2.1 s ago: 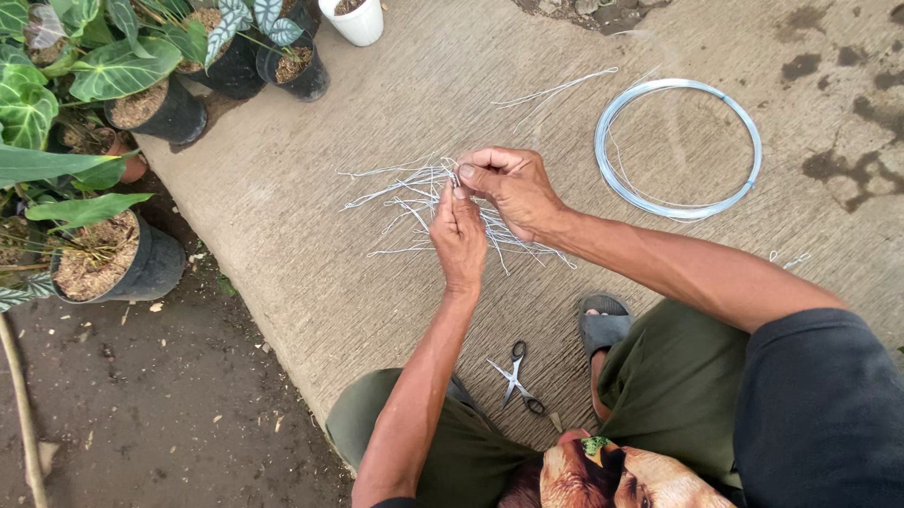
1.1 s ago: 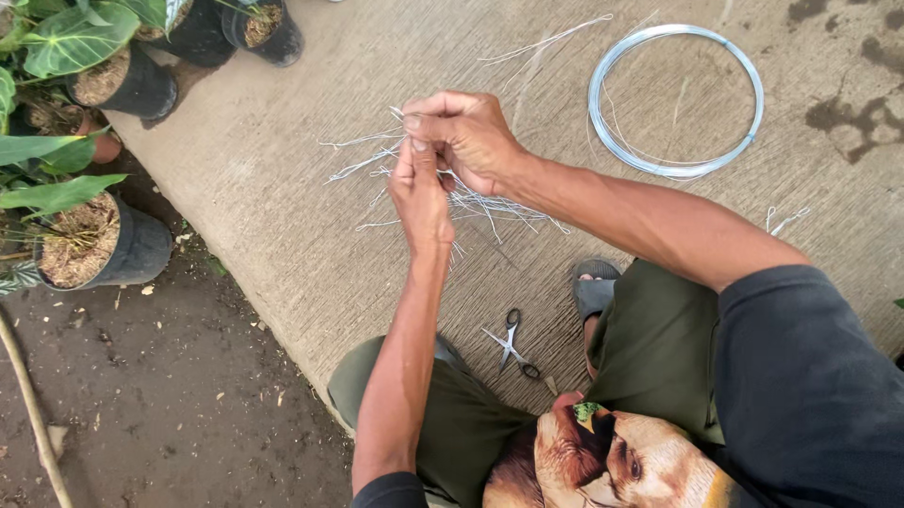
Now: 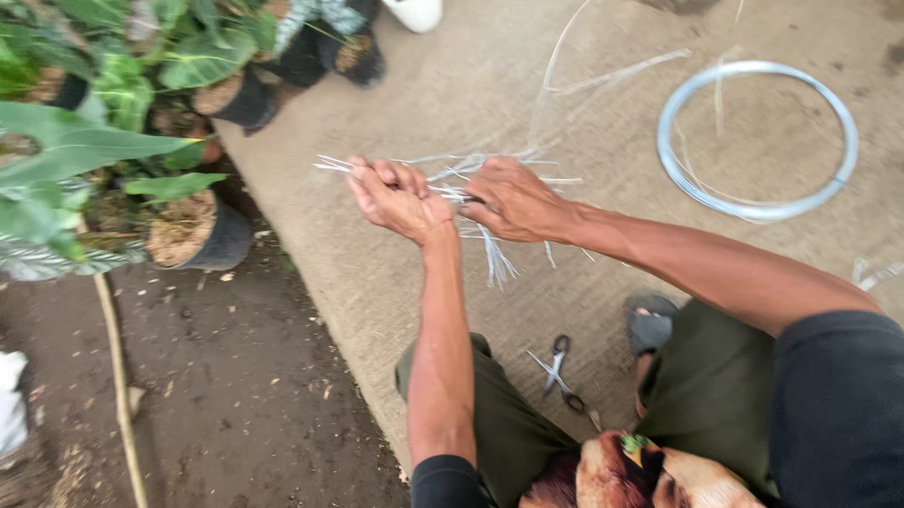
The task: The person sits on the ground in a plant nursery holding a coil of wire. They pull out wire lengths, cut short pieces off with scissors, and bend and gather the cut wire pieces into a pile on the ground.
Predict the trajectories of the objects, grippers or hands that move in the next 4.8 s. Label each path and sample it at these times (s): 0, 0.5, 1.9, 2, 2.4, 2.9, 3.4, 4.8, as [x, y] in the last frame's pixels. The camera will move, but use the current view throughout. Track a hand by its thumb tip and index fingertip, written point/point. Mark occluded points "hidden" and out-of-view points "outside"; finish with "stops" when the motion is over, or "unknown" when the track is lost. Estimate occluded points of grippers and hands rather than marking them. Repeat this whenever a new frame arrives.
bundle of looped wires: [395, 179] [386, 182] [348, 282] [347, 284] [364, 220] [311, 185] [296, 217] [260, 211]
left hand: [353, 166]/[360, 155] [341, 166]/[363, 166] [254, 265]/[285, 263] [259, 262]/[289, 262] [311, 208]/[322, 205] [381, 219]/[385, 210] [313, 220]/[313, 210] [272, 210]/[270, 194]
right hand: [466, 213]/[476, 200] [463, 215]/[469, 228] [447, 295]/[439, 303] [447, 302]/[441, 309] [450, 256]/[449, 267] [444, 244]/[452, 248] [455, 249]/[444, 237] [487, 465]/[482, 472]

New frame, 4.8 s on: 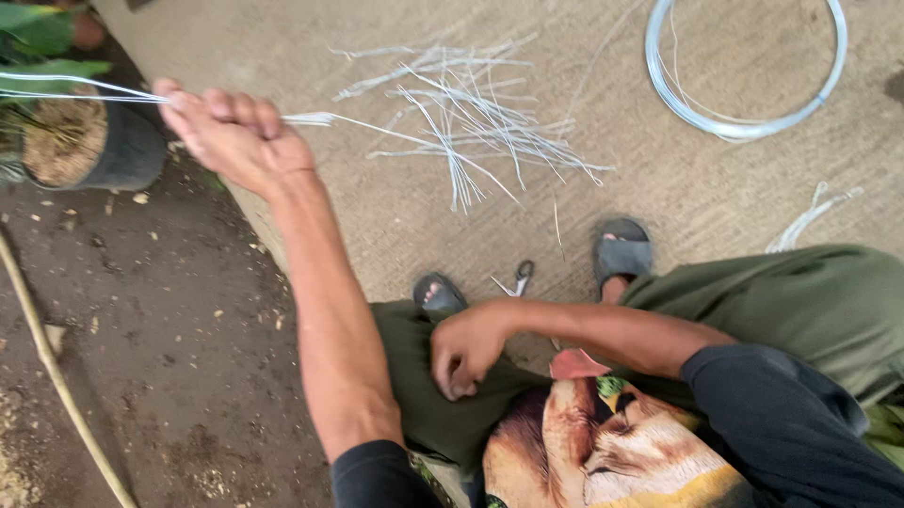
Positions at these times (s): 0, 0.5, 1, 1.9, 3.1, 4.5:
black-handled scissors: [518, 284] [518, 284] [521, 298] [509, 314] [532, 397] [509, 313]
bundle of looped wires: [155, 99] [242, 107] [314, 132] [89, 81] [111, 137] [19, 126]
left hand: [173, 98]/[167, 74] [199, 70]/[210, 63] [216, 80]/[251, 89] [160, 102]/[179, 91] [124, 135]/[128, 111] [100, 128]/[92, 100]
right hand: [458, 391]/[453, 397] [509, 270]/[499, 260] [524, 278]/[518, 268] [517, 306]/[518, 293] [557, 384]/[537, 390] [532, 351]/[502, 314]

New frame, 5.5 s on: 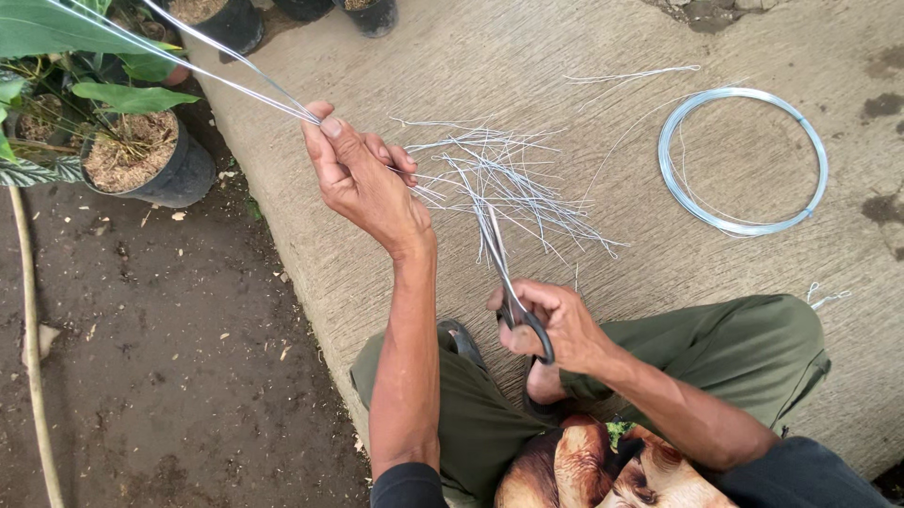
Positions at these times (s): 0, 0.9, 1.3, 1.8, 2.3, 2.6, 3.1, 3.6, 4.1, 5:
black-handled scissors: [508, 289] [484, 249] [485, 260] [496, 254] [502, 259] [511, 269] [546, 272] [536, 352] [507, 339] hidden
bundle of looped wires: [290, 109] [305, 114] [337, 110] [380, 103] [388, 110] [406, 123] [417, 144] [471, 103] [523, 144] [527, 201]
left hand: [332, 123]/[335, 101] [344, 131]/[349, 108] [374, 133]/[381, 113] [412, 132]/[421, 117] [415, 142]/[424, 127] [426, 149]/[437, 139] [442, 168]/[451, 155] [435, 187]/[442, 189] [469, 207]/[476, 207] [447, 243]/[448, 234]
right hand: [502, 342]/[492, 306] [472, 284]/[466, 275] [472, 294]/[468, 287] [482, 284]/[475, 275] [489, 291]/[483, 282] [496, 297]/[490, 292] [529, 291]/[529, 296] [527, 367]/[523, 347] [512, 363]/[510, 359] [513, 374]/[516, 370]

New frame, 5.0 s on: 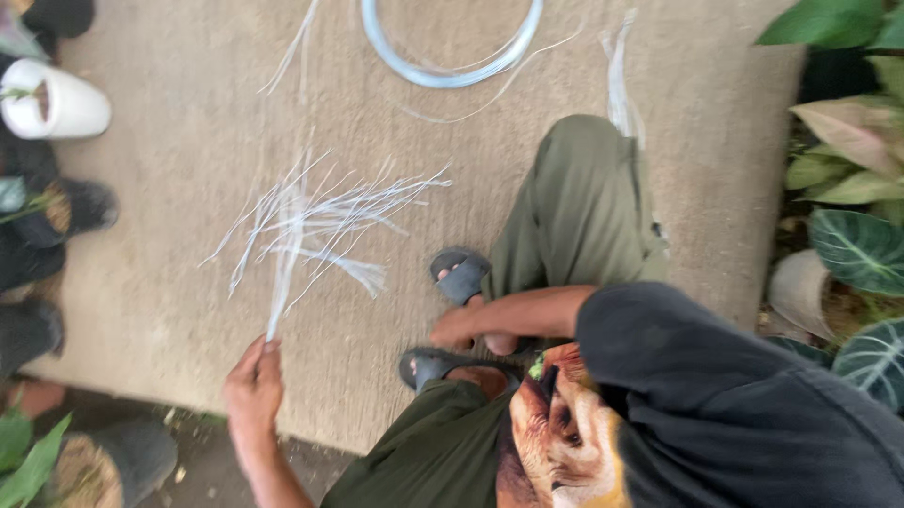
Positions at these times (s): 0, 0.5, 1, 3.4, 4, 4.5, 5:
bundle of looped wires: [288, 247] [333, 245] [337, 228] [614, 99] stops
long thin wire strand: [487, 103] [487, 103] [487, 103] [433, 58] [568, 180] [482, 195] [440, 192]
left hand: [269, 350]/[268, 337] [283, 328]/[281, 316] [282, 305]/[278, 291] [206, 340]/[213, 338] [310, 270]/[303, 254] [426, 247]/[428, 218] [301, 228]/[304, 213]
right hand: [447, 348]/[446, 342] [350, 186]/[349, 171] [340, 185]/[346, 186] [434, 38]/[434, 39] [350, 143]/[341, 141] [328, 238]/[332, 228] [358, 175]/[319, 151]

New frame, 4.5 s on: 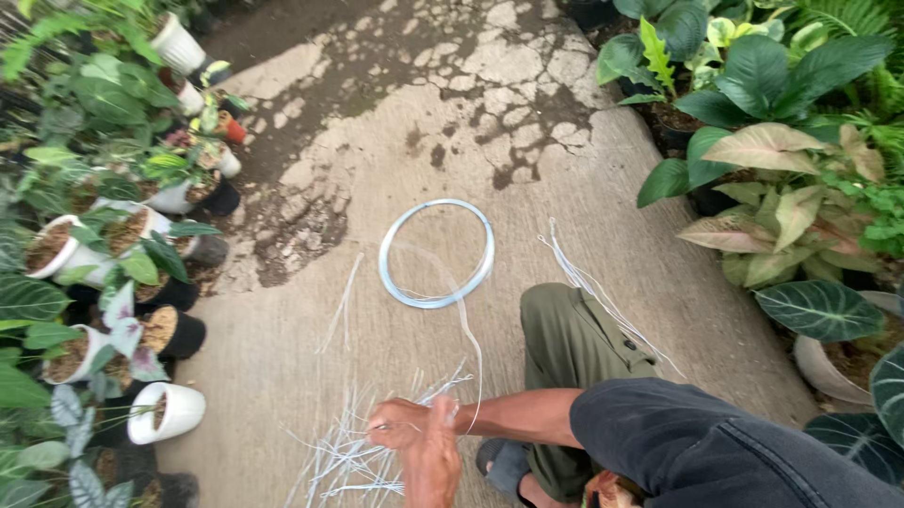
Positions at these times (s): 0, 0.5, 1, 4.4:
long thin wire strand: [477, 367] [443, 373] [431, 381] hidden
left hand: [447, 423]/[442, 397] [349, 440]/[351, 429] [290, 452]/[304, 440] [279, 468]/[272, 459]
right hand: [371, 444]/[374, 436] [381, 378]/[353, 371] [380, 395]/[339, 389] unknown

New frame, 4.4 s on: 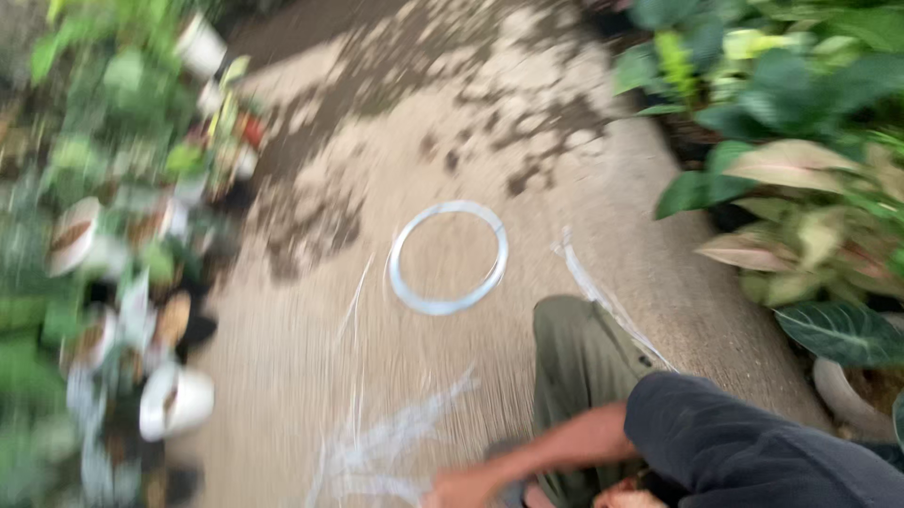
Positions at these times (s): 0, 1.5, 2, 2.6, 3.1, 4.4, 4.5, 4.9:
long thin wire strand: hidden [306, 464] [305, 460] [309, 473] [320, 477] [294, 441] [281, 447] [285, 442]
left hand: [280, 476]/[274, 465] [301, 479]/[310, 456] [313, 474]/[313, 458] [320, 479]/[301, 468] [331, 480]/[315, 472] [316, 465]/[318, 459] [294, 476]/[286, 464] [300, 480]/[286, 467]

